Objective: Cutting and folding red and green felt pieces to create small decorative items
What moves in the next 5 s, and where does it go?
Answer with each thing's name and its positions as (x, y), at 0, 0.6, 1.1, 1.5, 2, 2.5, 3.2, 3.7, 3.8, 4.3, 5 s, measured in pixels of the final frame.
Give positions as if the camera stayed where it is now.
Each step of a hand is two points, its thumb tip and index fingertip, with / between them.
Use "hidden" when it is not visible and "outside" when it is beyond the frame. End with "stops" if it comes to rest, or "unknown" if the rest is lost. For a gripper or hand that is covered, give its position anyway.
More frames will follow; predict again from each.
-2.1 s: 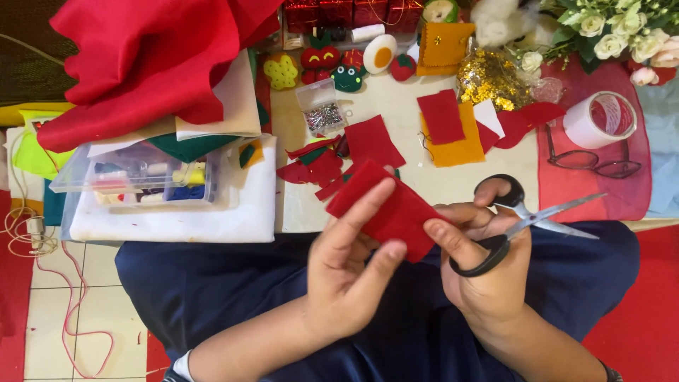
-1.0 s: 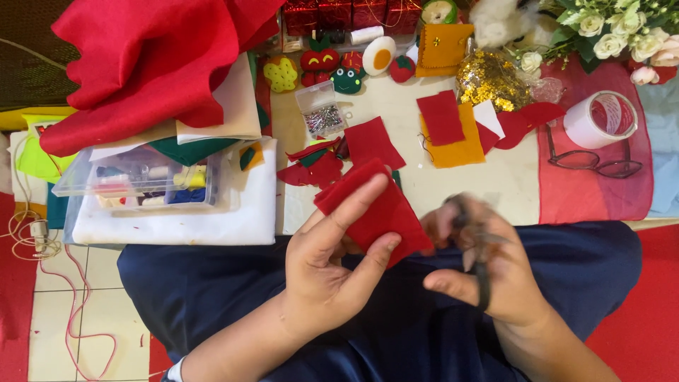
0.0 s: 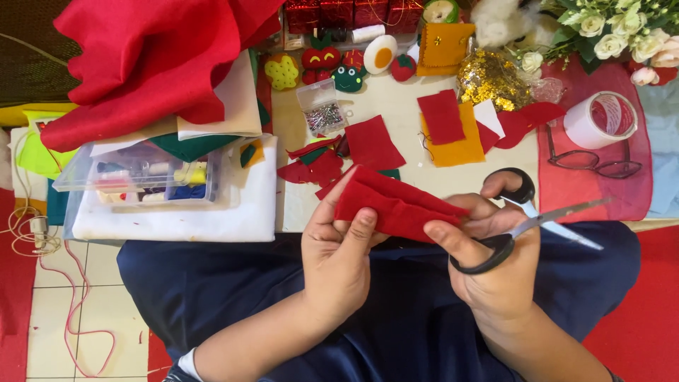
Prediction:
folded red felt rectangle: (399, 207) (415, 209) (414, 218) (407, 228) (410, 237) (410, 237) (417, 256) (419, 256) (420, 256) (414, 253) (415, 259)
black-handled scissors: (533, 221) (538, 208) (547, 225) (597, 295) (584, 286) (598, 231) (595, 290) (592, 291) (591, 294) (640, 230) (484, 273)
left hand: (368, 212)/(354, 171) (370, 212)/(372, 189) (398, 233)/(389, 186) (399, 235)/(380, 229) (403, 247)/(393, 235) (406, 247)/(394, 233) (409, 257)/(412, 227) (408, 257)/(408, 226) (409, 256)/(407, 228) (401, 255)/(399, 219) (413, 267)/(409, 227)
right hand: (434, 227)/(491, 196) (441, 220)/(501, 187) (442, 232)/(503, 197) (464, 238)/(567, 227) (454, 235)/(564, 215) (478, 216)/(540, 206) (479, 258)/(540, 232) (471, 258)/(536, 229) (479, 257)/(534, 233) (632, 263)/(653, 197) (408, 270)/(465, 241)

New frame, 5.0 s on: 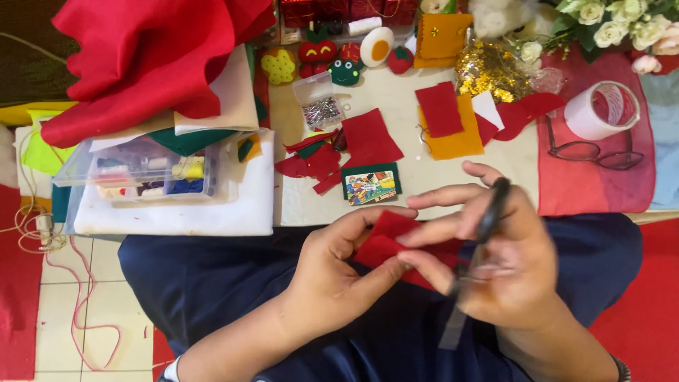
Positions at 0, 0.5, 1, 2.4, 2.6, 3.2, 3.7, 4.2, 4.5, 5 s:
folded red felt rectangle: (408, 249) (337, 181) (324, 171) (376, 201) (377, 202) (376, 203) (379, 207) (350, 186) (360, 186) (388, 216)
black-handled scissors: (474, 260) (449, 153) (438, 138) (438, 138) (438, 138) (438, 138) (438, 138) (438, 138) (460, 146) (550, 148)
printed plastic card: (371, 188) (371, 188) (373, 166) (424, 145) (424, 145) (424, 145) (424, 145) (424, 145) (424, 145) (430, 135)
left hand: (407, 258)/(403, 218) (324, 178)/(324, 166) (312, 170)/(310, 163) (367, 212)/(342, 186) (362, 209)/(351, 192) (358, 203)/(350, 188) (363, 210)/(346, 183) (354, 201)/(354, 171) (366, 201)/(360, 202) (381, 206)/(351, 157)
right hand: (401, 261)/(457, 229) (460, 179)/(475, 134) (382, 211)/(387, 179) (403, 208)/(426, 182) (399, 215)/(425, 182) (391, 221)/(418, 183) (401, 218)/(416, 187) (413, 197)/(428, 185) (475, 171)/(475, 139) (501, 162)/(577, 144)

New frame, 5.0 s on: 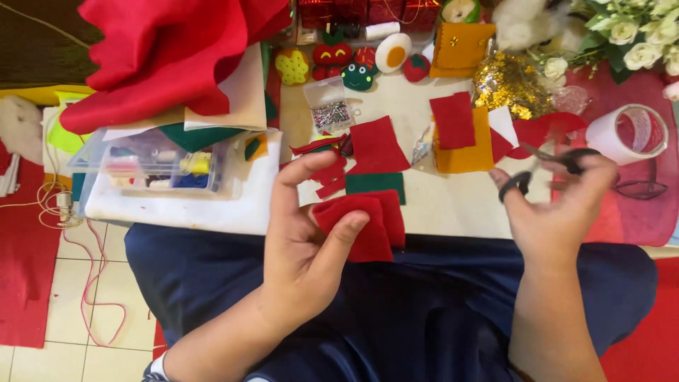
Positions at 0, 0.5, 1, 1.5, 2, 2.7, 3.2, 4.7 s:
folded red felt rectangle: (366, 224) (390, 236) (296, 178) (331, 187) (340, 195) (335, 234) (362, 236) (345, 229)
black-handled scissors: (539, 164) (493, 265) (462, 156) (439, 160) stops
printed plastic card: (423, 145) (382, 162) (382, 162) (378, 149) (347, 200) (359, 229) (435, 310) (313, 253)
left hand: (359, 214)/(333, 163) (370, 227)/(361, 190) (265, 160)/(280, 150) (308, 180)/(326, 168) (319, 187)/(329, 159) (291, 259)/(331, 200) (370, 289)/(401, 258) (306, 233)/(352, 201)
right hand: (495, 175)/(570, 162) (400, 265)/(470, 233) (453, 184)/(485, 140) (388, 156)/(398, 140) (397, 201)/(408, 195) (469, 209)/(477, 208) (491, 255)/(477, 221) (395, 225)/(414, 206)

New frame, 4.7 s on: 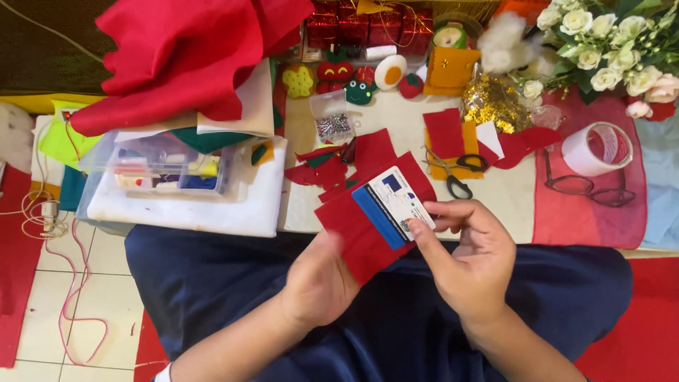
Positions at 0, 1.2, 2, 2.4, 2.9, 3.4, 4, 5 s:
folded red felt rectangle: (366, 225) (394, 223) (384, 216) (390, 224) (391, 229) (394, 223) (393, 240) (392, 239)
printed plastic card: (393, 207) (393, 209) (378, 205) (381, 215) (383, 220) (389, 212) (390, 229) (387, 230)
left hand: (330, 227)/(373, 199) (374, 221)/(373, 201) (362, 221)/(367, 188) (364, 237)/(370, 210) (364, 241)/(371, 219) (359, 236)/(357, 183) (360, 242)/(363, 200) (356, 249)/(371, 228)
right hand: (413, 224)/(431, 206) (399, 232)/(424, 214) (403, 236)/(408, 199) (404, 241)/(407, 205) (409, 245)/(411, 211) (413, 239)/(416, 205) (421, 233)/(432, 235) (409, 255)/(418, 226)

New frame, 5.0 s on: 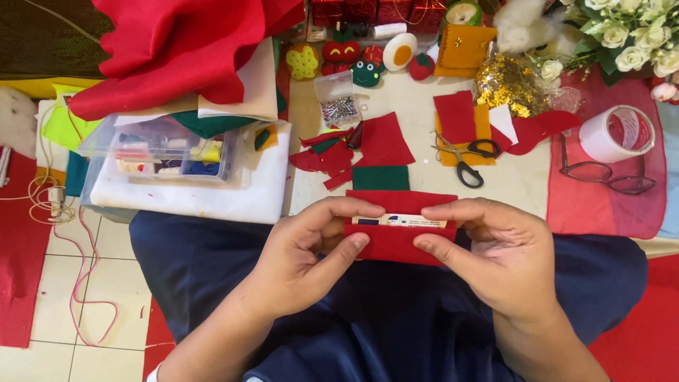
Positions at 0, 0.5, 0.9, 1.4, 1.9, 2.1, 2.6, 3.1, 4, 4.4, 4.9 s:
folded red felt rectangle: (400, 228) (407, 225) (416, 197) (388, 207) (372, 193) (368, 189) (370, 190) (369, 204) (377, 226) (397, 241) (403, 248)
printed plastic card: (399, 221) (405, 217) (422, 189) (398, 203) (379, 186) (375, 181) (379, 183) (382, 195) (399, 232) (416, 248) (420, 250)
left hand: (363, 238)/(378, 217) (366, 247)/(367, 199) (366, 259)/(337, 207) (386, 254)/(382, 189) (378, 226)/(370, 178) (372, 221)/(366, 167) (381, 233)/(371, 170) (374, 254)/(383, 178) (396, 276)/(400, 224) (405, 287)/(416, 229) (403, 293)/(421, 222)
right hand: (417, 244)/(428, 214) (423, 241)/(435, 214) (436, 220)/(454, 197) (410, 235)/(429, 215) (407, 231)/(421, 200) (408, 233)/(441, 182) (428, 227)/(456, 196) (468, 191)/(476, 170) (471, 179)/(483, 158) (472, 246)/(483, 220) (422, 257)/(490, 235)

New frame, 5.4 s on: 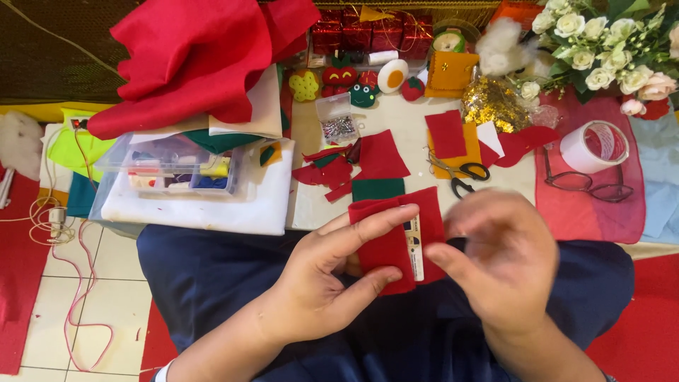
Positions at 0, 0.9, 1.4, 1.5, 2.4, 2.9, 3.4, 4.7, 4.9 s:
folded red felt rectangle: (398, 241) (393, 237) (394, 205) (393, 206) (388, 208) (384, 208) (378, 221) (393, 211) (394, 212)
printed plastic card: (414, 243) (409, 231) (405, 205) (404, 203) (400, 207) (396, 208) (390, 220) (392, 205) (392, 206)
left hand: (397, 270)/(408, 211) (392, 266)/(406, 193) (365, 181)/(369, 173) (363, 183)/(367, 174) (362, 187)/(362, 178) (362, 186)/(361, 181) (374, 197)/(374, 186) (379, 228)/(377, 202) (382, 228)/(378, 203)
right hand: (428, 249)/(459, 229) (405, 247)/(440, 204) (390, 216)/(416, 186) (395, 216)/(414, 184) (391, 230)/(411, 191) (387, 236)/(404, 197) (385, 243)/(392, 200) (411, 229)/(416, 195) (411, 228)/(416, 197)

